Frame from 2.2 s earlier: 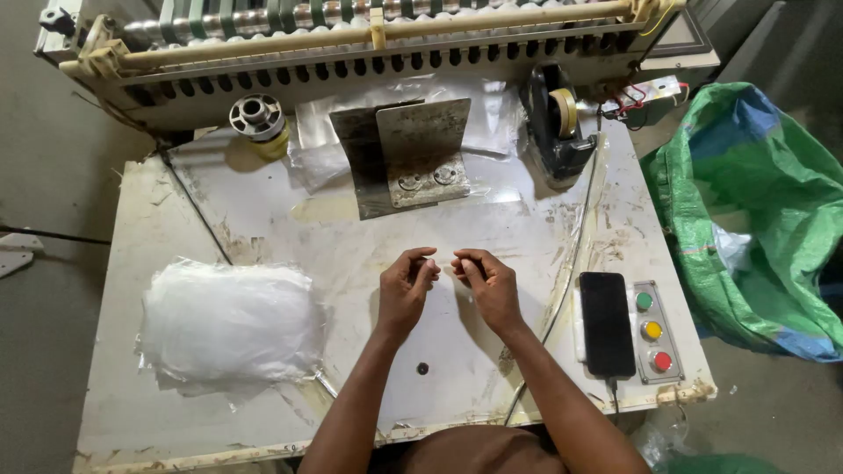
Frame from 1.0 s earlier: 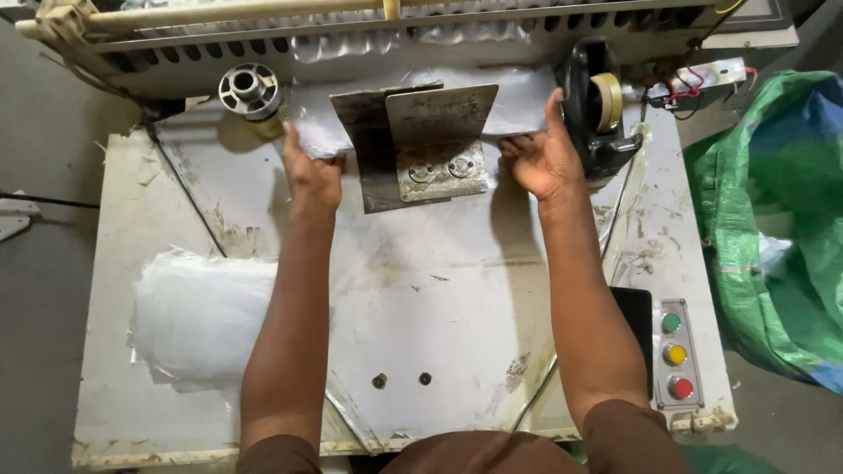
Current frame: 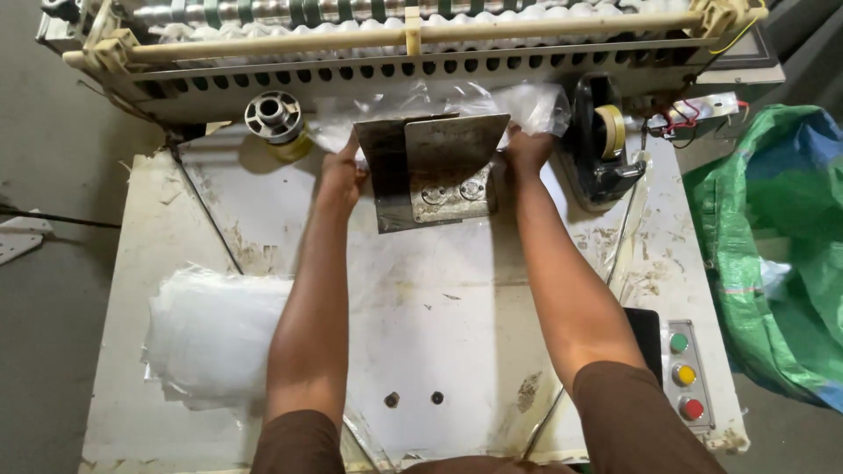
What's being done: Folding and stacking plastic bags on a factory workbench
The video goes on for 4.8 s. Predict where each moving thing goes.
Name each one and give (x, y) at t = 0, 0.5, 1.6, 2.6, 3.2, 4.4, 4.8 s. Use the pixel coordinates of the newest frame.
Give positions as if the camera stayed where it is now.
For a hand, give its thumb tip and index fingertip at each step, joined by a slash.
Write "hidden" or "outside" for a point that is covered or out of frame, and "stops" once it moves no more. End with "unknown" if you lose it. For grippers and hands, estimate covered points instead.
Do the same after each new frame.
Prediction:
bundle of clear plastic bags: (362, 111) (581, 149) (386, 458) (319, 366) (392, 389) (453, 364) outside
bundle of clear plastic bags: (527, 108) (686, 202) (521, 311) (481, 274) (501, 285) (526, 287) (526, 287)
left hand: (362, 129)/(351, 150) (390, 243)/(383, 231) (417, 417)/(394, 412) (284, 355)/(289, 356) (372, 379)/(382, 385) (472, 377)/(455, 348) outside
right hand: (506, 121)/(519, 132) (667, 214)/(690, 232) (502, 361)/(436, 327) (505, 272)/(509, 258) (498, 212)/(497, 195) (464, 335)/(466, 322) outside

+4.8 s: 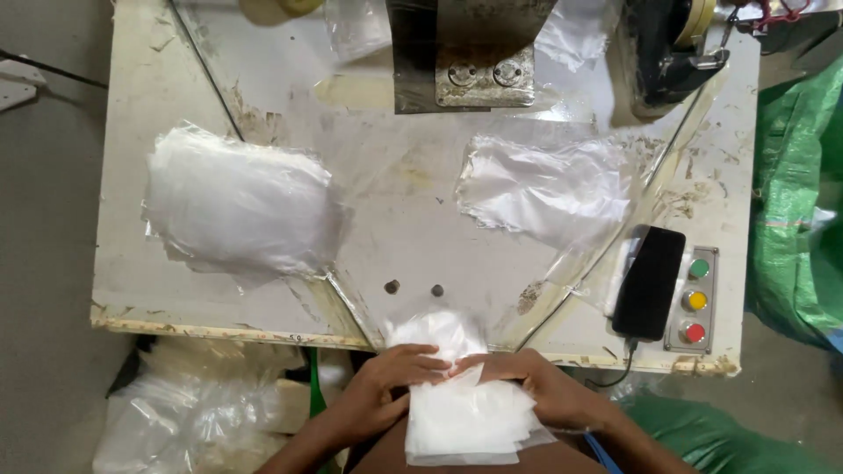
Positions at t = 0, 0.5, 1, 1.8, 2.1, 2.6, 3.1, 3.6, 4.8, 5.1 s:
bundle of clear plastic bags: (458, 392) (435, 370) (462, 276) (496, 244) (406, 282) (442, 270) (488, 260) (483, 229) (452, 269) (461, 261)
single clear plastic bag: hidden hidden hidden (253, 212) (305, 244) (409, 254) (416, 221) (477, 223) hidden hidden
left hand: (428, 384)/(447, 374) (391, 353)/(416, 371) (433, 286)/(399, 235) (301, 241)/(300, 236) (351, 246)/(361, 241) (392, 273)/(387, 234) (445, 276)/(465, 260) (473, 292)/(488, 275) (456, 281)/(446, 233) (468, 281)/(442, 226)
right hand: (484, 407)/(457, 386) (466, 381)/(435, 363) (490, 282)/(484, 272) (493, 253)/(502, 236) (415, 291)/(408, 258) (453, 277)/(442, 266) (491, 274)/(476, 239) (497, 259)/(491, 240) (456, 270)/(452, 279) (519, 251)/(521, 220)

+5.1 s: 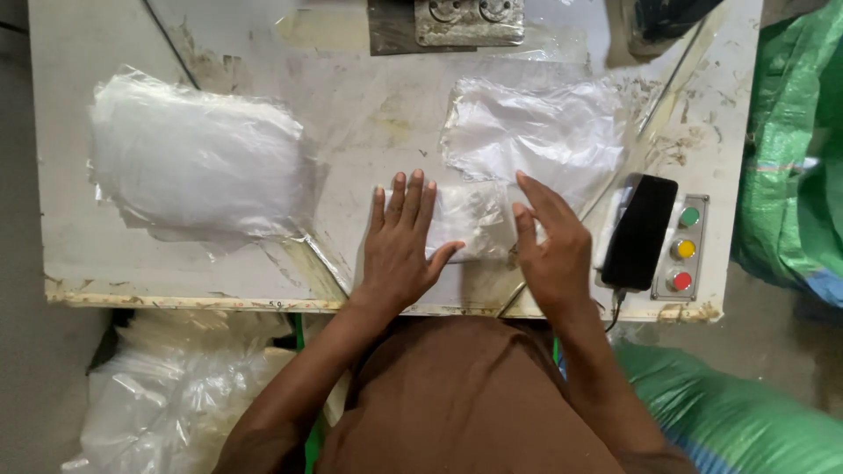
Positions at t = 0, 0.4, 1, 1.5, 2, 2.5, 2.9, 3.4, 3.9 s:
bundle of clear plastic bags: (454, 221) (452, 220) (442, 262) (452, 290) (431, 195) (453, 230) (479, 227) (494, 267) (494, 267)
bundle of clear plastic bags: (533, 132) (533, 132) (533, 132) (533, 132) (533, 132) (533, 132) (533, 132) (533, 132) (600, 137)
left hand: (462, 243)/(433, 184) (442, 230)/(435, 183) (444, 252)/(437, 229) (451, 265)/(445, 252) (417, 234)/(435, 212) (439, 261)/(458, 248) (498, 276)/(504, 264) (535, 191)/(549, 139) (567, 131)/(558, 123)
right hand: (517, 207)/(518, 174) (455, 238)/(469, 182) (456, 245)/(451, 215) (465, 258)/(458, 240) outside outside (507, 247)/(519, 241) (569, 221)/(596, 192) (664, 216)/(680, 212)

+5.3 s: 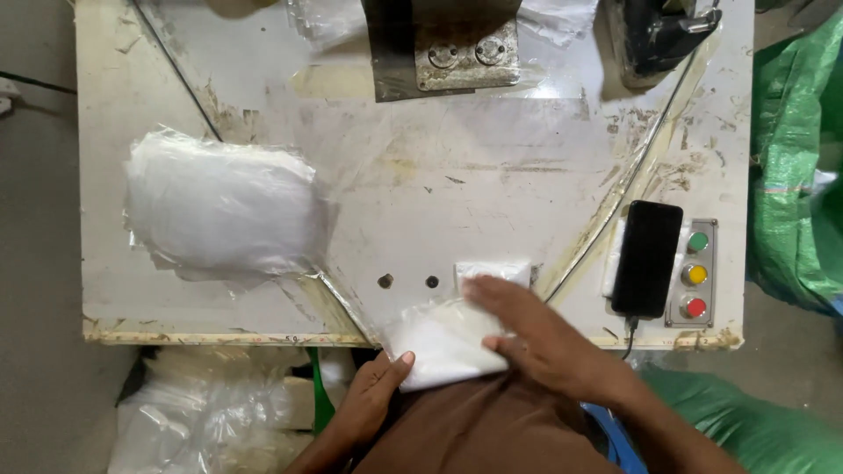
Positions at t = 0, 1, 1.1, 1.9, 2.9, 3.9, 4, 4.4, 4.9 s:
bundle of clear plastic bags: (441, 345) (440, 273) (443, 294) (410, 279) (433, 204) (451, 257) (453, 258) (453, 267) (467, 308)
single clear plastic bag: hidden hidden hidden (285, 246) (429, 195) hidden hidden hidden hidden
left hand: (409, 356)/(432, 345) (416, 277)/(395, 234) (402, 290)/(375, 235) (340, 259)/(353, 253) (460, 275)/(474, 260) (444, 279)/(427, 232) (444, 271)/(425, 224) (447, 288)/(417, 234) (457, 292)/(455, 285)
right hand: (483, 338)/(463, 288) (450, 303)/(463, 248) (460, 302)/(458, 274) (415, 283)/(409, 259) (479, 234)/(470, 226) (427, 312)/(426, 250) (430, 293)/(431, 234) (464, 270)/(462, 239) (465, 281)/(462, 283)

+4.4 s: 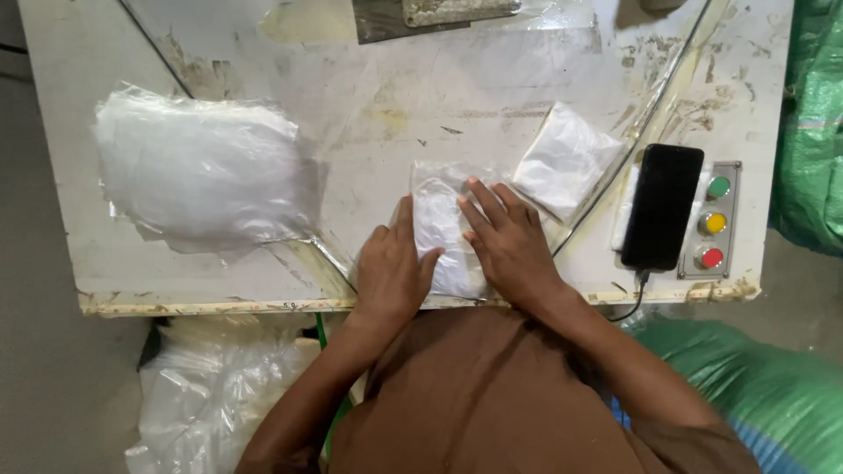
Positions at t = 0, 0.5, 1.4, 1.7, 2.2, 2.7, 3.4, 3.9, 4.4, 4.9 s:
bundle of clear plastic bags: (566, 161) (566, 161) (566, 161) (566, 161) (566, 161) (566, 161) (562, 168) (544, 174) outside hidden
bundle of clear plastic bags: (450, 230) (466, 272) (475, 260) (470, 182) (485, 193) (507, 184) (582, 182) (572, 178) outside hidden
left hand: (445, 253)/(410, 196) (456, 256)/(454, 249) (458, 230)/(442, 254) (443, 212)/(473, 196) (477, 226)/(492, 211) (521, 226)/(528, 222) (576, 142)/(544, 104) (582, 164)/(561, 156) (471, 109)/(489, 84) (444, 152)/(444, 125)
right hand: (463, 232)/(460, 199) (464, 244)/(461, 247) (489, 227)/(481, 205) outside outside (527, 238)/(534, 224) (594, 192)/(598, 186) (571, 217)/(653, 176) outside (630, 10)/outside

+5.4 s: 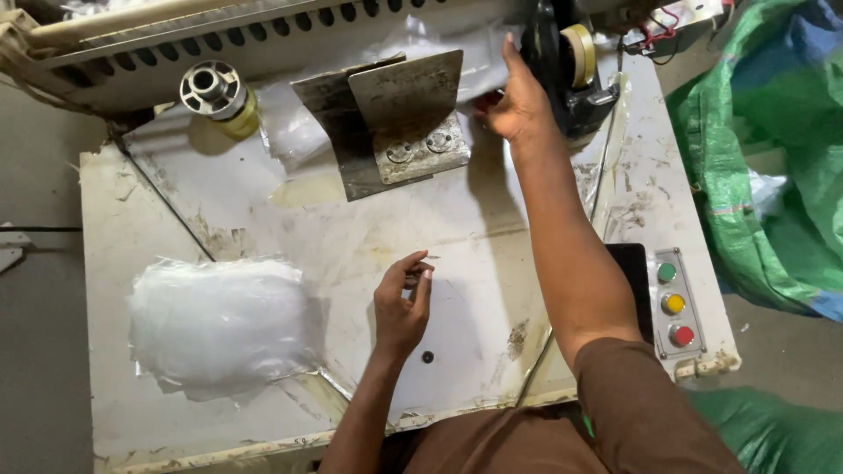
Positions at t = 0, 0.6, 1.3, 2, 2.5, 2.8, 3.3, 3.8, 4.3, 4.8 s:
bundle of clear plastic bags: (292, 125) (483, 53) (548, 243) (379, 362) (376, 320) (368, 312) (402, 308) (451, 295) (481, 438) (463, 432)
bundle of clear plastic bags: (485, 66) (542, 71) (590, 342) (460, 340) (511, 339) (508, 327) (513, 243) (516, 252) stops
left hand: (426, 273)/(426, 254) (433, 280)/(436, 268) (554, 294)/(560, 298) (369, 361)/(376, 354) (367, 335)/(372, 333) (358, 324)/(357, 322) (384, 317)/(387, 309) (457, 327)/(437, 310) (451, 453)/(466, 438) (427, 472)/(426, 420)
right hand: (506, 36)/(487, 50) (512, 84)/(520, 67) (664, 385)/(636, 325) (455, 318)/(470, 310) (483, 298)/(492, 301) (491, 288)/(502, 286) (541, 201)/(566, 189) (458, 290)/(460, 273) (520, 457)/(487, 439) (499, 448)/(461, 424)

